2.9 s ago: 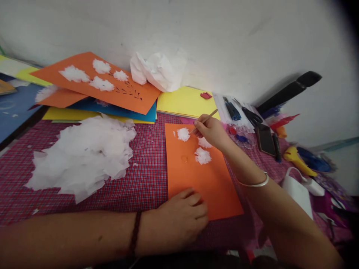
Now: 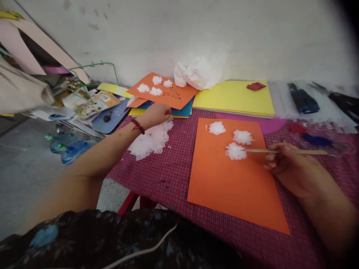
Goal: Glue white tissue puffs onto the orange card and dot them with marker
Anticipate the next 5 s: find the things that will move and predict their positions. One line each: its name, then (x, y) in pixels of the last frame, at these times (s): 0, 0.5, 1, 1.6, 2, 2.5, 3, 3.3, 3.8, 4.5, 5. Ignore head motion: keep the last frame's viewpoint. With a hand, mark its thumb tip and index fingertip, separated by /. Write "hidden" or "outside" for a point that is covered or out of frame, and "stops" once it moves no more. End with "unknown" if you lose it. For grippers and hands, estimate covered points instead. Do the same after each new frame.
long flat tweezers: (285, 152) (282, 152) (283, 152) (304, 140) (258, 121) (256, 125) (247, 127) (244, 125) (240, 126) (237, 126) (234, 128)
small white tissue square: hidden hidden (174, 113) (193, 129) (207, 140) (211, 139) (214, 141) (212, 138) (215, 143) (217, 145) (216, 146)
left hand: (167, 115)/(168, 118) (171, 119)/(169, 117) (172, 114)/(173, 116) (201, 135)/(205, 134) (202, 141)/(203, 145) (206, 140)/(207, 143) (210, 143)/(210, 146) (209, 141)/(208, 147) (210, 144)/(209, 148) stops
right hand: (276, 147)/(270, 148) (274, 147)/(269, 149) (272, 147)/(269, 149) (293, 131)/(285, 137) (245, 116)/(242, 120) (251, 119)/(243, 125) (243, 122)/(237, 132) (241, 121)/(236, 131) (233, 123)/(231, 134) (230, 122)/(230, 134) (228, 124)/(228, 135)

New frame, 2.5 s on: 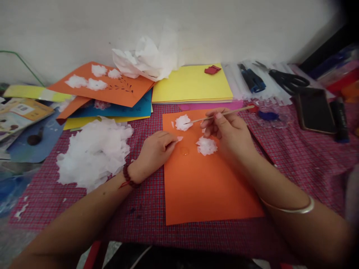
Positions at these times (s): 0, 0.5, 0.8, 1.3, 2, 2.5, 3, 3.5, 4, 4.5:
long flat tweezers: (220, 115) (211, 121) (208, 118) (204, 121) (201, 121) (199, 124) (197, 124) (203, 123) (199, 122) (206, 119)
small white tissue square: (179, 139) (183, 140) (180, 137) (185, 143) stops
left hand: (174, 140)/(176, 144) (179, 143)/(181, 146) (178, 142)/(178, 148) (179, 144)/(180, 149) (180, 146)/(181, 150) (180, 146)/(181, 150) (180, 145)/(180, 149) stops
right hand: (213, 110)/(208, 117) (205, 117)/(203, 127) (203, 115)/(201, 126) (195, 119)/(198, 131) (192, 119)/(196, 130) (191, 122)/(195, 132) (186, 125)/(191, 133) (193, 121)/(200, 131) (189, 121)/(195, 131) (196, 118)/(201, 128)

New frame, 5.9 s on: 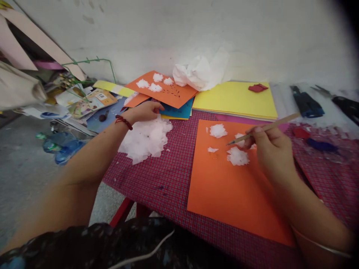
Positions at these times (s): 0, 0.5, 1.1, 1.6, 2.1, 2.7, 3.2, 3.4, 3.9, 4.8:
long flat tweezers: (261, 129) (261, 130) (272, 138) (295, 138) (255, 142) (248, 141) (244, 139) (249, 140) (258, 140) (248, 139)
small white tissue square: hidden (181, 125) (220, 143) (225, 150) (223, 155) (220, 154) (220, 153) (221, 152) (219, 150) (218, 150)
left hand: (155, 116)/(163, 112) (180, 122)/(181, 124) (214, 140)/(213, 140) (218, 149)/(221, 154) (216, 153)/(219, 157) (211, 146)/(218, 144) (209, 156)/(217, 156) (214, 153)/(212, 155) (212, 146)/(209, 150) (209, 146)/(208, 150)
right hand: (253, 129)/(248, 135) (252, 127)/(248, 135) (262, 132)/(257, 142) (281, 132)/(270, 143) (245, 139)/(241, 147) (237, 137)/(235, 145) (235, 136)/(234, 144) (240, 134)/(239, 143) (248, 136)/(244, 145) (239, 134)/(239, 143)

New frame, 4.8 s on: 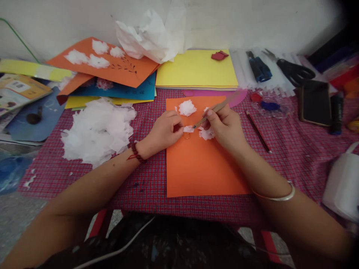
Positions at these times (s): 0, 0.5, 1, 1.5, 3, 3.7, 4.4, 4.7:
long flat tweezers: (214, 111) (211, 112) (214, 111) (216, 111) (231, 113) (230, 113) (224, 116) (213, 122)
small white tissue square: hidden hidden hidden hidden hidden (157, 148) (161, 129) (172, 109)
left hand: (180, 127)/(179, 131) (182, 127)/(179, 132) (180, 127)/(180, 132) (181, 127)/(180, 132) (80, 98)/(80, 106) (149, 148)/(151, 149) (159, 128)/(157, 129) (171, 110)/(167, 116)
right hand: (204, 108)/(206, 118) (203, 108)/(204, 117) (204, 110)/(205, 118) (206, 109)/(205, 118) (221, 116)/(218, 118) (221, 114)/(217, 118) (215, 114)/(212, 121) (203, 124)/(199, 127)

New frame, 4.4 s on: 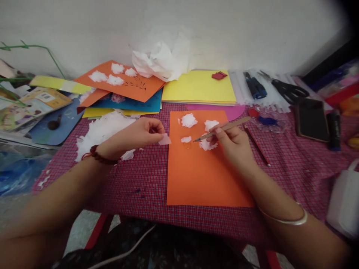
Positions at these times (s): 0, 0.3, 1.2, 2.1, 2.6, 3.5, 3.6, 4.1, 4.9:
long flat tweezers: (221, 130) (211, 134) (211, 133) (222, 130) (209, 135) (213, 129) (210, 129) (221, 130) (227, 128)
small white tissue square: (164, 139) (175, 122) (181, 139) (186, 140) stops
left hand: (163, 138)/(161, 139) (174, 122)/(170, 127) (175, 142)/(173, 146) (183, 144)/(183, 150) (183, 144)/(183, 148) (180, 140)/(182, 144) (179, 139)/(181, 142) (166, 140)/(176, 138) (115, 127)/(115, 128)
right hand: (213, 128)/(211, 133) (202, 136)/(199, 138) (203, 133)/(200, 136) (210, 128)/(206, 133) (199, 135)/(196, 141) (204, 128)/(203, 134) (204, 128)/(203, 133) (218, 127)/(213, 130) (218, 126)/(216, 128)

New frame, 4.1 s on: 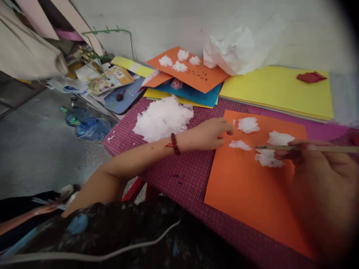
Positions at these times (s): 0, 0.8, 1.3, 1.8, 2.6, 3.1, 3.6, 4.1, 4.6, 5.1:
long flat tweezers: (309, 149) (320, 149) (322, 149) (302, 145) (286, 147) (306, 146) (307, 150) (298, 147) (291, 144) (327, 146)
small white tissue square: hidden (182, 112) (222, 139) (227, 137) (218, 134) (263, 166) (246, 151) (243, 147) stops
left hand: (218, 137)/(228, 138) (178, 109)/(179, 110) (216, 135)/(218, 137) (219, 131)/(219, 136) (214, 129)/(213, 131) (255, 155)/(256, 159) (243, 145)/(241, 145) (242, 132)/(236, 135) (240, 134)/(237, 138) (250, 150)/(251, 155)
right hand: (302, 144)/(293, 144) (307, 142)/(296, 144) (307, 144)/(295, 147) (288, 143)/(275, 146) (273, 143)/(261, 146) (287, 139)/(275, 142) (289, 144)/(281, 150) (283, 142)/(274, 147) (281, 138)/(275, 144) (314, 137)/(303, 143)

